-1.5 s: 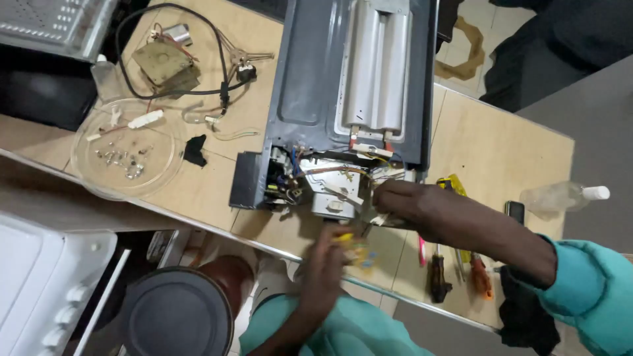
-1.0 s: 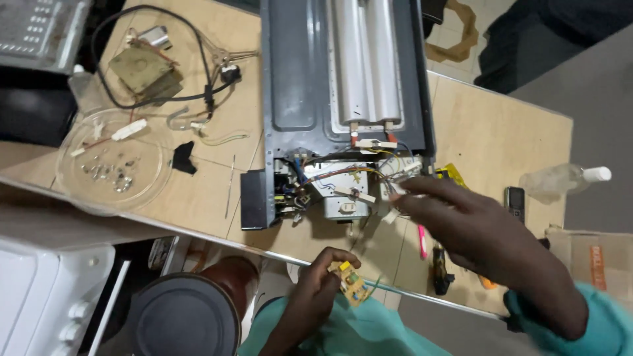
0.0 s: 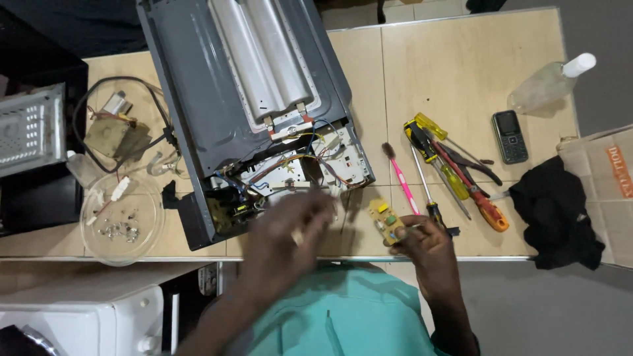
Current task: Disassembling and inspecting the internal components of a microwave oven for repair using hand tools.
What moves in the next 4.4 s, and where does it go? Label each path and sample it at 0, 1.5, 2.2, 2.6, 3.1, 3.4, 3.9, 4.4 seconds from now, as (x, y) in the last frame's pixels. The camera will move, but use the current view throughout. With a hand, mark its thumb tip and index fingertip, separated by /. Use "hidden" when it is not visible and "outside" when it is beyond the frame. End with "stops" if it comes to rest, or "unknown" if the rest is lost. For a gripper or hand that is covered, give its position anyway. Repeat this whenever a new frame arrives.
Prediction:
small yellow circuit board: (388, 223) (349, 164) (342, 146) (341, 145) (348, 157) (349, 159) (346, 155) (347, 152)
left hand: (327, 216)/(332, 204) (303, 146)/(327, 140) (294, 155)/(311, 150) (296, 158)/(330, 142) (337, 163)/(330, 142) (339, 161)/(336, 141) (333, 156)/(330, 146) (323, 156)/(335, 138)
right hand: (398, 230)/(399, 223) (368, 179)/(371, 187) (354, 165)/(358, 181) (354, 163)/(358, 181) (371, 175)/(376, 185) (360, 177)/(376, 181) (359, 168)/(373, 175) (360, 167)/(375, 176)

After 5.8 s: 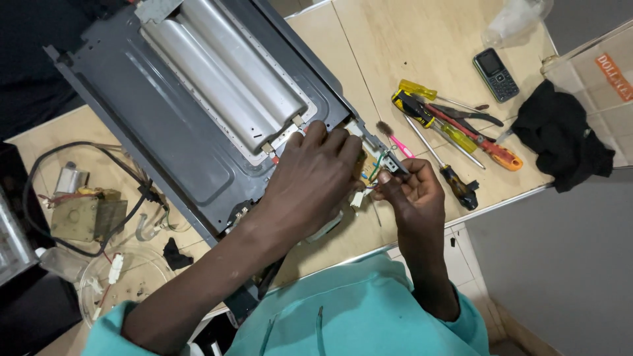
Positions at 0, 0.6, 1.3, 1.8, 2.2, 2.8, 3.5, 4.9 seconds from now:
left hand: (357, 185)/(347, 158) (355, 180)/(350, 165) (363, 189)/(358, 158) (352, 182)/(358, 161) (356, 187)/(358, 166) (362, 182)/(360, 165) (363, 183)/(357, 159) (363, 198)/(355, 171)

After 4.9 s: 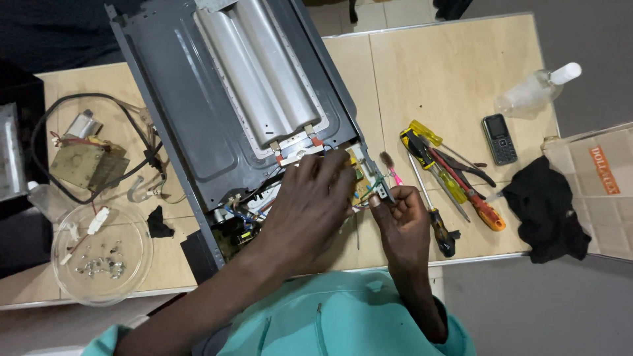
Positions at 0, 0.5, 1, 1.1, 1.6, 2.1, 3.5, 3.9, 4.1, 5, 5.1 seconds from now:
small yellow circuit board: (360, 180) (356, 175) (355, 178) (354, 178) (353, 179) (351, 177) (354, 177) (355, 181) (353, 177) (348, 173) (349, 173)
left hand: (348, 214)/(347, 187) (337, 212)/(346, 189) (333, 202)/(344, 192) (337, 207)/(341, 205) (328, 214)/(339, 205) (335, 210)/(346, 200) (331, 206)/(342, 201) (325, 210)/(351, 192) (315, 202)/(312, 187) (306, 208)/(324, 178) (306, 205)/(325, 179)
right hand: (375, 197)/(384, 198) (373, 199)/(384, 197) (373, 197)/(386, 198) (375, 198)/(385, 198) (371, 207)/(390, 188) (366, 196)/(386, 185) (355, 217)/(357, 212) (361, 216)/(364, 208) (365, 217)/(358, 207) (356, 217)/(358, 211) (355, 214)/(359, 212)

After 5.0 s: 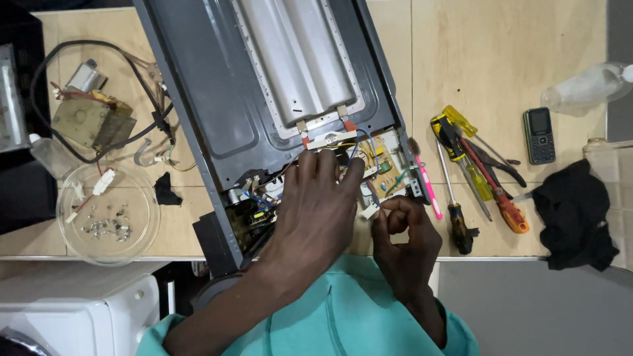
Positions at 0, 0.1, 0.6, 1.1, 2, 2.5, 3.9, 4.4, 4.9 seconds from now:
left hand: (330, 198)/(354, 167) (330, 195)/(354, 169) (317, 196)/(348, 177) (325, 199)/(350, 173) (341, 191)/(360, 153) (328, 191)/(359, 155) (351, 196)/(367, 169) (365, 198)/(371, 173) (361, 196)/(368, 167)
right hand: (382, 211)/(386, 206) (381, 209)/(386, 208) (384, 217)/(383, 213) (372, 224)/(369, 212) (389, 211)/(390, 196) (385, 214)/(389, 197) (389, 204)/(390, 195) (389, 208)/(393, 196) (403, 213)/(395, 194)

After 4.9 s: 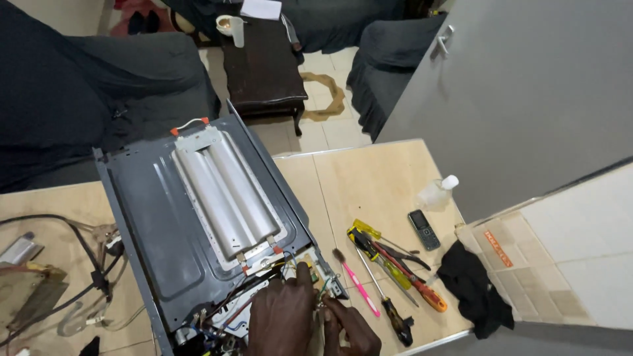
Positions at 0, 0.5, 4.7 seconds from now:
left hand: (300, 305)/(301, 278) (301, 301)/(299, 269) outside
right hand: (331, 308)/(322, 295) (330, 313)/(323, 300) (379, 340)/(374, 325)

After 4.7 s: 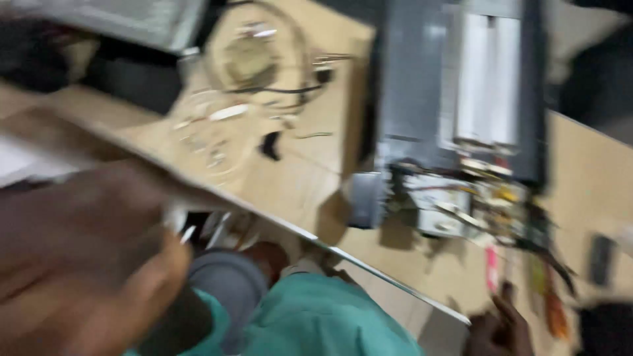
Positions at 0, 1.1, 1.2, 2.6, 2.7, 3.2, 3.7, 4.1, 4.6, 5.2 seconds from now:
small yellow circuit board: (502, 206) (502, 206) (502, 206) (502, 206) (502, 206) (502, 206) (502, 206) (508, 214) (510, 224) (494, 230)
small metal screw: hidden hidden hidden (235, 164) (261, 202) (471, 345) (548, 315) (551, 291) hidden hidden
left hand: (176, 261)/(118, 292) (212, 167)/(206, 161) (220, 162)/(211, 156) (233, 162)/(232, 159) (258, 194)/(256, 199) (468, 329)/(453, 316) (541, 286)/(545, 260) (503, 240)/(542, 228) (528, 243)/(558, 224) (494, 245)/(520, 227)
right hand: (492, 309)/(493, 295) (343, 264)/(344, 254) (338, 259)/(342, 250) (336, 269)/(334, 261) (344, 268)/(342, 261) (479, 348)/(480, 344) (550, 320)/(553, 314) (554, 295)/(556, 290) (522, 276)/(532, 266) (521, 269)/(523, 259)

